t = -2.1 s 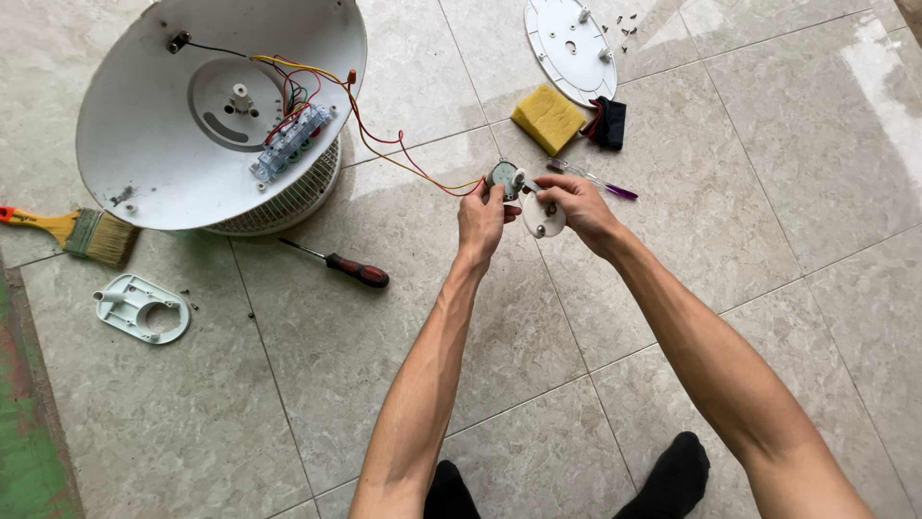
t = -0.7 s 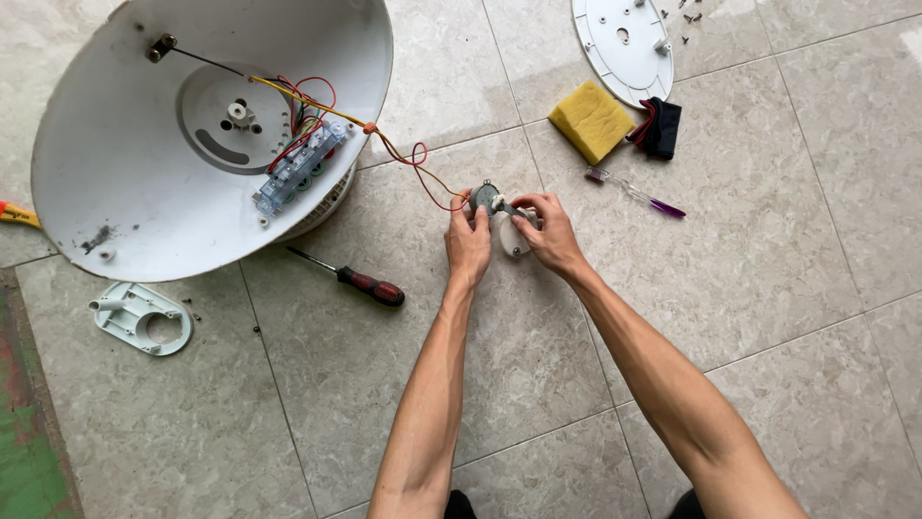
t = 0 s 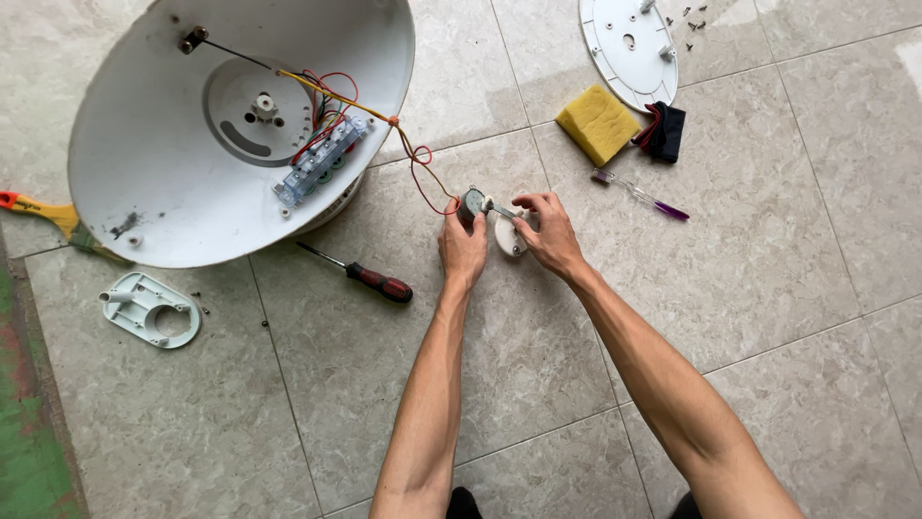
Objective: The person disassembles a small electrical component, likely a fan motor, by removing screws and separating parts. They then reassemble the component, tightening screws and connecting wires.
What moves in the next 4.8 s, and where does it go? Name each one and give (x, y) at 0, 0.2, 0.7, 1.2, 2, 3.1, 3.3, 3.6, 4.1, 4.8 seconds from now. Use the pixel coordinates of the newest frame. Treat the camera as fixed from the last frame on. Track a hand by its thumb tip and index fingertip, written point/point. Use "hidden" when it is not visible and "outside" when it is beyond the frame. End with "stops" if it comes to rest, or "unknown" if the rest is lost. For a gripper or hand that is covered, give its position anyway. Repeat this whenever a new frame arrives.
small round grey motor with wires: (473, 205) (467, 204) (458, 211) (448, 219) stops
white plastic disc with metal link arm: (511, 235) (506, 234) (497, 242) (487, 249) stops
left hand: (481, 214)/(455, 197) (474, 217)/(446, 198) (412, 248)/(403, 235) (278, 333)/(273, 317) (240, 354)/(213, 338) (420, 273)/(414, 262) (438, 264)/(432, 255) (459, 244)/(447, 228) (462, 227)/(450, 220) (469, 213)/(463, 209)
right hand: (513, 220)/(515, 203) (509, 220)/(513, 200) (436, 240)/(437, 226) (304, 322)/(294, 300) (243, 338)/(241, 327) (479, 230)/(476, 220) (485, 217)/(482, 209) (479, 221)/(478, 205) (485, 225)/(482, 209) (492, 218)/(488, 211)

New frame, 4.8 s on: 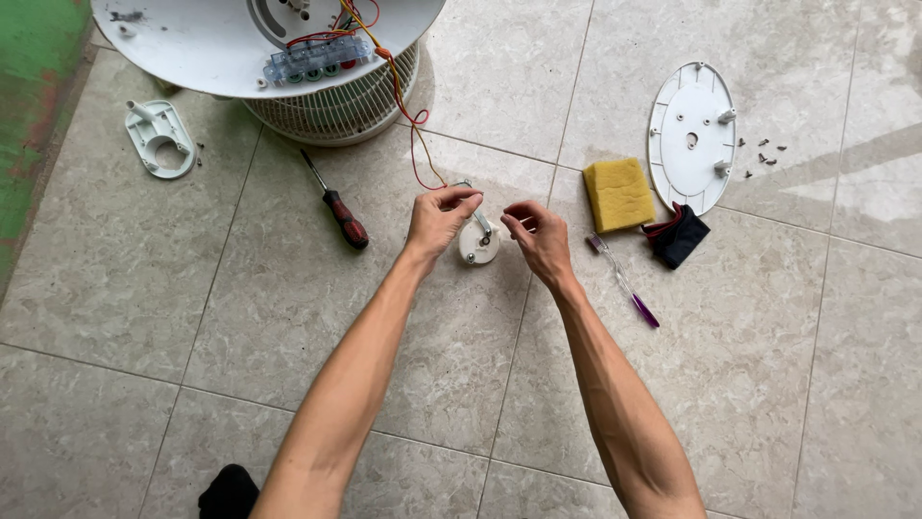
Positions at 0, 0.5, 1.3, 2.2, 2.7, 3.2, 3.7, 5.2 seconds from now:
small metal washer: hidden (504, 200) (578, 234) (578, 234) (578, 234) (578, 234) hidden hidden
left hand: (481, 198)/(480, 194) (498, 199)/(506, 199) (553, 247)/(553, 228) (572, 238)/(568, 229) (568, 237)/(566, 227) (564, 240)/(569, 224) (563, 239)/(567, 229) (559, 238)/(561, 230)
right hand: (503, 219)/(504, 213) (528, 206)/(529, 205) (586, 248)/(588, 245) (589, 245)/(589, 246) (585, 245)/(585, 244) (580, 244)/(587, 237) (565, 242)/(573, 235) (565, 238)/(568, 238)

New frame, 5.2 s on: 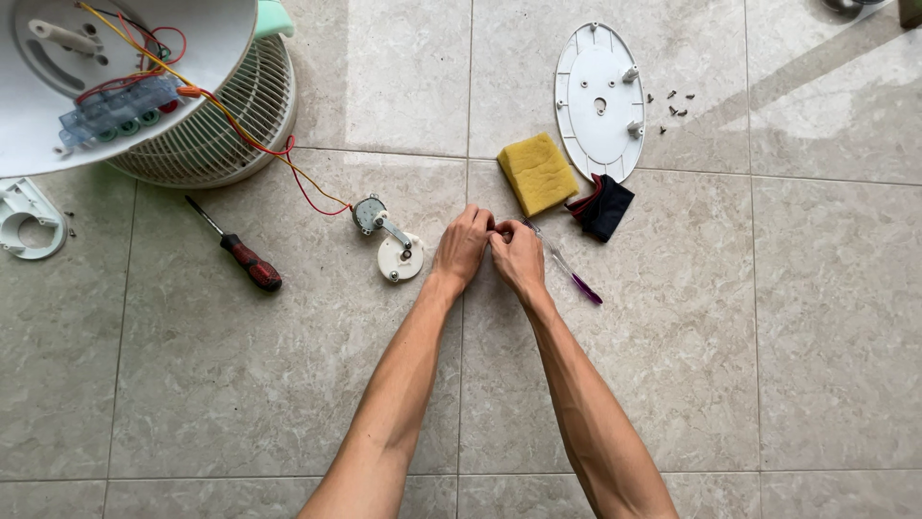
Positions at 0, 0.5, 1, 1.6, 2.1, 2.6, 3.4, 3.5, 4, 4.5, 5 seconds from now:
small metal washer: hidden (488, 230) (489, 233) (490, 237) (475, 239) (412, 246) (375, 249) (373, 248) (372, 224) (390, 219) (388, 221)
left hand: (488, 230)/(488, 222) (486, 231)/(483, 220) (486, 224)/(485, 209) (487, 237)/(486, 229) (473, 233)/(479, 231) (420, 239)/(425, 234) (381, 242)/(386, 231) (380, 242)/(385, 231) (352, 241)/(324, 231) (399, 226)/(354, 203) (394, 225)/(362, 208)
right hand: (492, 231)/(498, 228) (504, 236)/(502, 228) (498, 237)/(498, 227) (504, 238)/(498, 234) (486, 243)/(484, 238) (425, 246)/(430, 235) (401, 243)/(394, 229) (395, 243)/(390, 229) (382, 221)/(382, 216) (396, 213)/(392, 213) (397, 216)/(393, 214)

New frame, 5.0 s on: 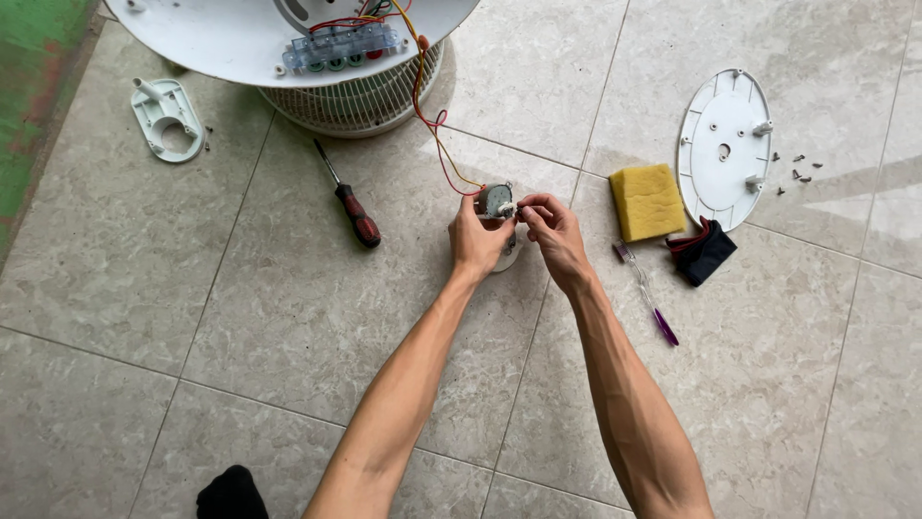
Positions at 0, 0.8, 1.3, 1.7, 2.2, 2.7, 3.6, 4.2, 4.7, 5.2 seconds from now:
small round grey motor with wires: (496, 200) (486, 212) (494, 209) (510, 211) (520, 213) (529, 211) (544, 224) (529, 213) (521, 205) (520, 201)
white plastic disc with metal link arm: (506, 252) (492, 272) (508, 271) (526, 272) (531, 281) (521, 282) (538, 296) (521, 284) (524, 257) (522, 248)
small metal washer: (519, 212) (553, 289) stops
small dark metal ring: hidden (506, 223) (508, 218) (526, 214) (539, 225) (548, 225) hidden hidden hidden hidden
left hand: (515, 217)/(486, 193) (512, 232)/(488, 197) (519, 224)/(503, 207) (536, 224)/(524, 213) (549, 228)/(524, 202) (553, 231)/(529, 186) (567, 252)/(553, 218) (553, 244)/(541, 202) (541, 236)/(533, 194) (533, 231)/(526, 193)
right hand: (525, 209)/(519, 207) (510, 221)/(506, 223) (511, 213)/(513, 209) (536, 217)/(539, 198) (545, 230)/(545, 220) (552, 233)/(553, 214) (560, 250)/(566, 237) (552, 239)/(557, 225) (541, 232)/(547, 224) (537, 223)/(542, 219)

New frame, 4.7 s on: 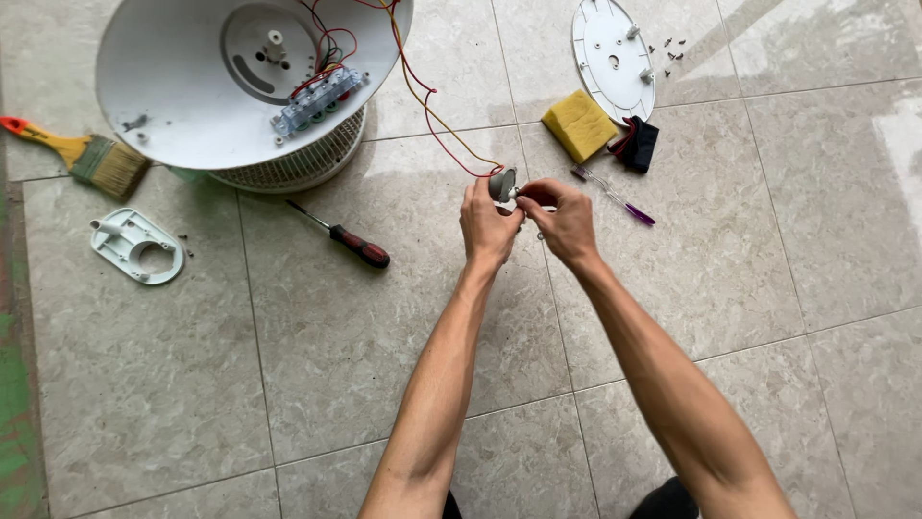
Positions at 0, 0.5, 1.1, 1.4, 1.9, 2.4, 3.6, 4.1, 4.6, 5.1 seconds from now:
small round grey motor with wires: (501, 185) (492, 186) (470, 189) (471, 187) (471, 183) (473, 183) (475, 180) (479, 180) (476, 183) (472, 192)
small dark metal ring: hidden hidden hidden hidden hidden hidden (488, 188) (493, 188) (525, 190) (570, 167)
left hand: (521, 204)/(497, 172) (507, 205)/(485, 176) (474, 202)/(461, 189) (473, 199)/(463, 190) (473, 196)/(466, 185) (475, 198)/(467, 185) (478, 193)/(473, 182) (480, 193)/(476, 182) (474, 194)/(470, 183) (476, 205)/(464, 192)
right hand: (521, 200)/(521, 191) (509, 196)/(510, 191) (514, 192)/(511, 190) (507, 183)/(505, 181) (493, 190)/(491, 191) (494, 189)/(492, 195) (486, 191)/(485, 176) (488, 193)/(495, 175) (522, 182)/(517, 180) (530, 214)/(535, 213)

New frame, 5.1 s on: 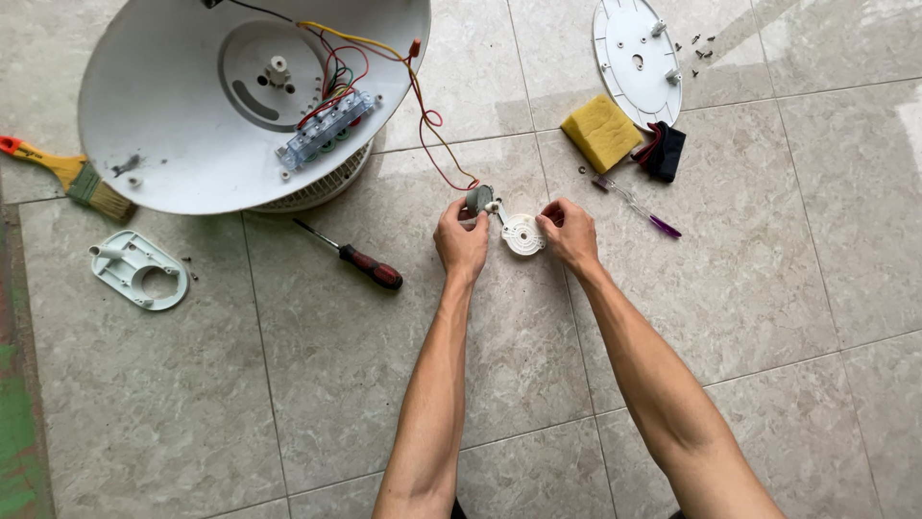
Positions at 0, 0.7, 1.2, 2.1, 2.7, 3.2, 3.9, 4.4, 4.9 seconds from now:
small round grey motor with wires: (480, 199) (540, 159) (526, 166) (527, 173) (529, 178) (529, 178) (533, 177) stops
white plastic disc with metal link arm: (524, 235) (545, 244) (538, 242) (540, 240) (537, 235) stops
small dark metal ring: (582, 170) hidden hidden hidden (549, 179) (544, 183) (542, 187) (538, 190) (547, 181)
left hand: (484, 213)/(471, 199) (547, 173)/(530, 157) (535, 179)/(517, 167) (537, 186)/(515, 171) (536, 191)/(520, 173) (537, 190)/(526, 177) (534, 192)/(528, 176) (532, 194)/(529, 175) (535, 187)/(530, 167)
right hand: (539, 219)/(545, 218) (575, 182)/(583, 172) (570, 186)/(577, 182) (563, 194)/(569, 188) (553, 178)/(551, 179) (546, 181)/(545, 176) (542, 190)/(545, 175) (538, 192)/(541, 181) (548, 181)/(550, 169)

